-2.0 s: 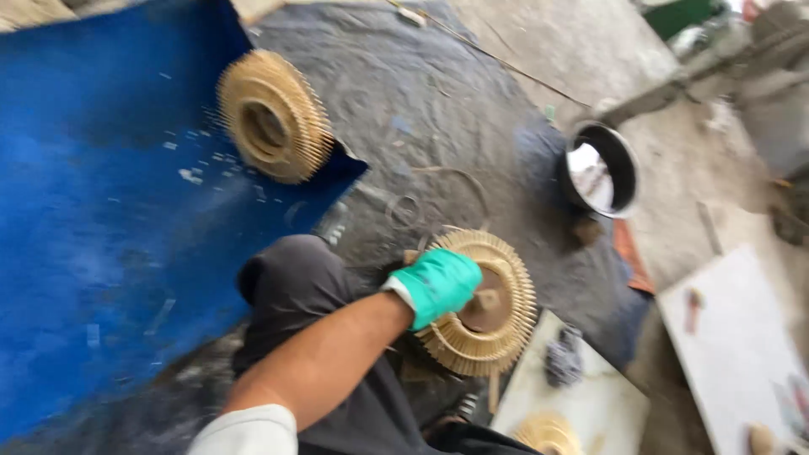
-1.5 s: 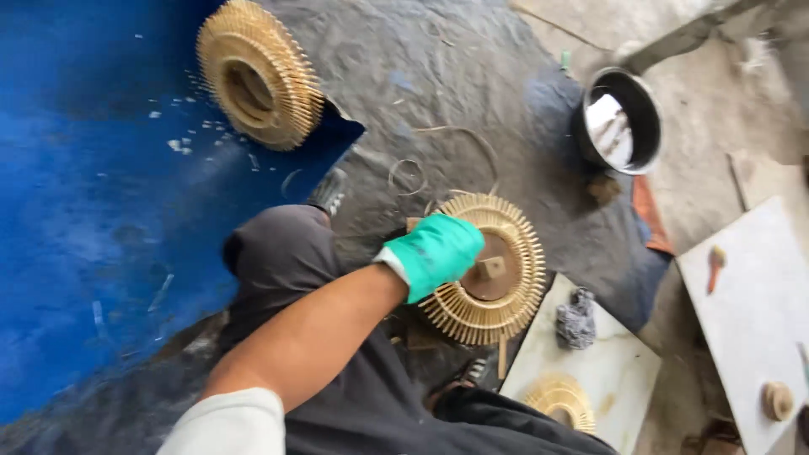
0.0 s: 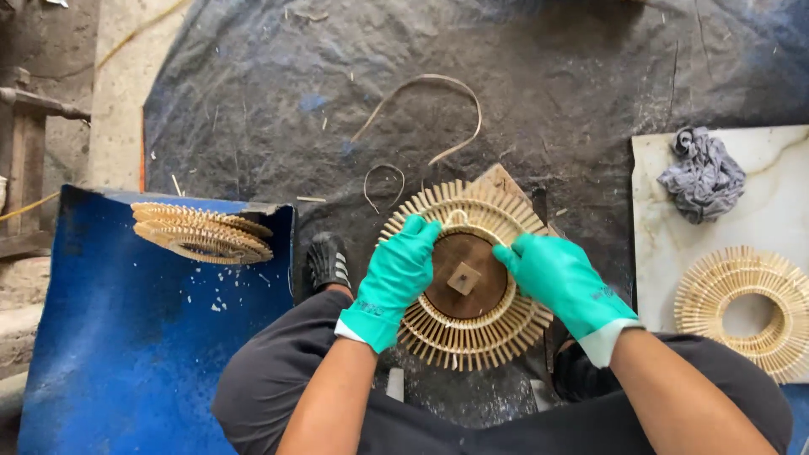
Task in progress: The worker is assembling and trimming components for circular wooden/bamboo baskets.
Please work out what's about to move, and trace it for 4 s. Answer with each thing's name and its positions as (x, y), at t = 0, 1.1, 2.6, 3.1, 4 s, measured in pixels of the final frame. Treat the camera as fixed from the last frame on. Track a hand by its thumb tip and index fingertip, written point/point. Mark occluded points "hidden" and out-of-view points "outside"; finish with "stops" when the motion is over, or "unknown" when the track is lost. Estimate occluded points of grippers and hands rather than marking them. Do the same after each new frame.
left hand: (423, 248)/(438, 229) (473, 373)/(480, 320) (394, 301)/(376, 264) (414, 305)/(401, 258) (468, 337)/(499, 259)
right hand: (498, 252)/(522, 266) (585, 236)/(600, 233) (536, 267)/(543, 271) (523, 270)/(531, 274) (601, 245)/(616, 228)

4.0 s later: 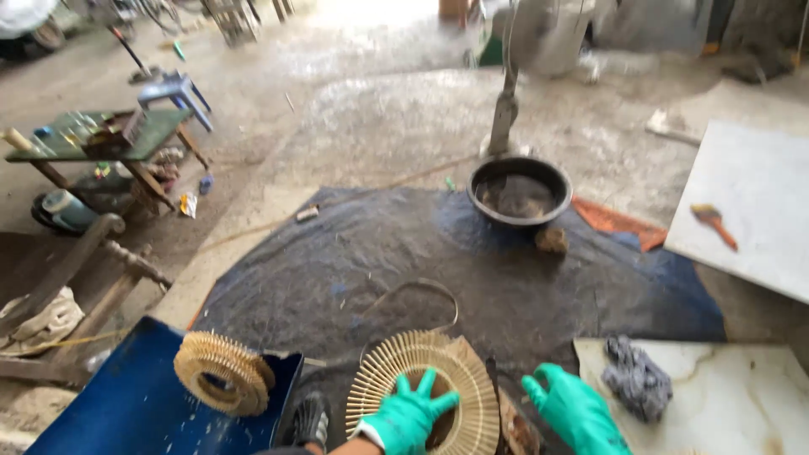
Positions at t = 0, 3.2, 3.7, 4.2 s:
spoked bamboo ring: (423, 404) hidden hidden (434, 388)

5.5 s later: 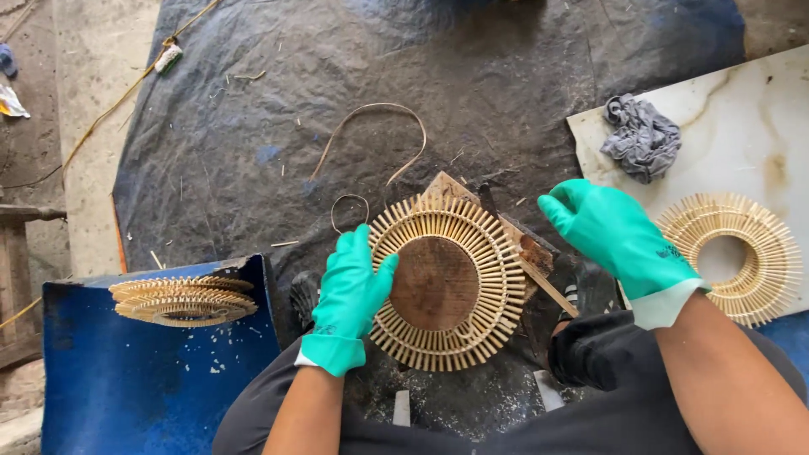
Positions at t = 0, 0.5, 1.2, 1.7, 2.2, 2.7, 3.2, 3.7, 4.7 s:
left hand: (396, 264)/(367, 238) (385, 246)/(364, 221) (398, 215)/(401, 211) (393, 222)/(393, 216) (392, 231)/(379, 223) (417, 259)/(389, 216) (403, 283)/(372, 224) (378, 293)/(346, 253) (410, 294)/(374, 231)
right hand: (543, 204)/(556, 199) (506, 195)/(520, 191) (420, 214)/(439, 214) (417, 214)/(430, 213) (455, 179)/(474, 188) (422, 219)/(448, 219) (446, 222)/(474, 227) (463, 180)/(490, 199) (453, 232)/(480, 233)

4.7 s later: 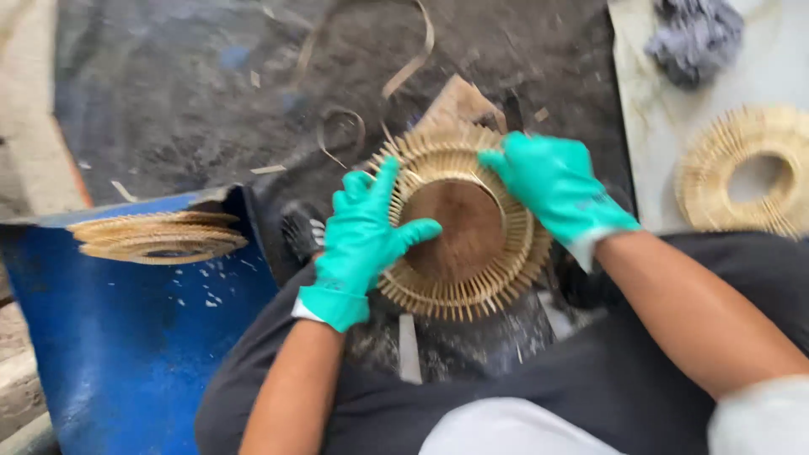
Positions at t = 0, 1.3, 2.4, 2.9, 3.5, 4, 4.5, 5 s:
long dark metal blade: (512, 114) (512, 114) (512, 114) (512, 114) (558, 177) (601, 234) (594, 229) (573, 245)
flat bamboo stick: (579, 222) (579, 222) (579, 222) (579, 222) hidden hidden (502, 280) (509, 243)
left hand: (437, 238)/(392, 163) (437, 242)/(390, 170) (426, 239)/(379, 178) (442, 241)/(385, 171) (465, 281)/(424, 214) (446, 284)/(424, 240) (461, 287)/(458, 279) (513, 299)/(509, 273)
right hand: (486, 163)/(517, 163) (498, 163)/(522, 170) (525, 145)/(546, 166) (545, 139)/(561, 154) (528, 227)/(581, 183) (608, 253)/(590, 261) (592, 335)/(582, 307) (561, 311)/(555, 279)

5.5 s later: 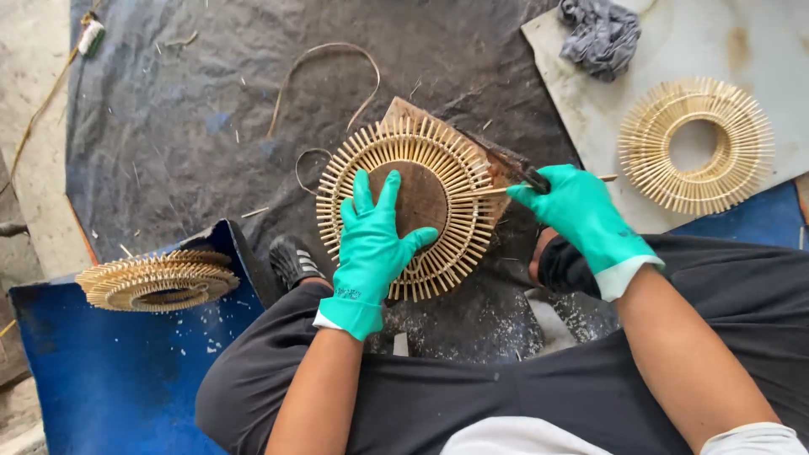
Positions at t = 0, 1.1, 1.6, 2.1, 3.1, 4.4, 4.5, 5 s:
long dark metal blade: (521, 171) (540, 303) (529, 296) (583, 171) (542, 329) (522, 144) (518, 145) (514, 149)
flat bamboo stick: (531, 187) (511, 282) (499, 278) (535, 181) (511, 323) (534, 192) stops
right hand: (515, 193)/(536, 193) (526, 285)/(517, 256) (518, 277)/(513, 248) (552, 184)/(592, 112) (526, 307)/(519, 274) (514, 191)/(530, 163) (513, 190)/(528, 165) (515, 190)/(531, 174)

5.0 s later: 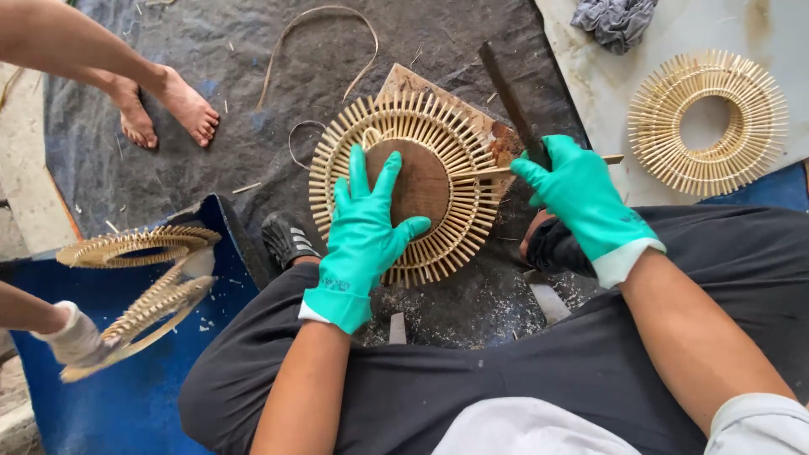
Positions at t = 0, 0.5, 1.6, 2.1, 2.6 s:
long dark metal blade: (518, 120) (654, 238) (625, 275) (592, 124) (624, 145)
flat bamboo stick: (533, 167) (501, 239) (497, 253) (555, 178) (516, 207)
left hand: (425, 225)/(391, 155) (425, 223)/(394, 155) (414, 232)/(414, 171) (426, 232)/(402, 160) (423, 237)/(405, 166)
right hand: (518, 163)/(535, 147) (555, 222)/(540, 203) (511, 251)/(502, 227) (537, 171)/(555, 170) (531, 191)/(536, 188)

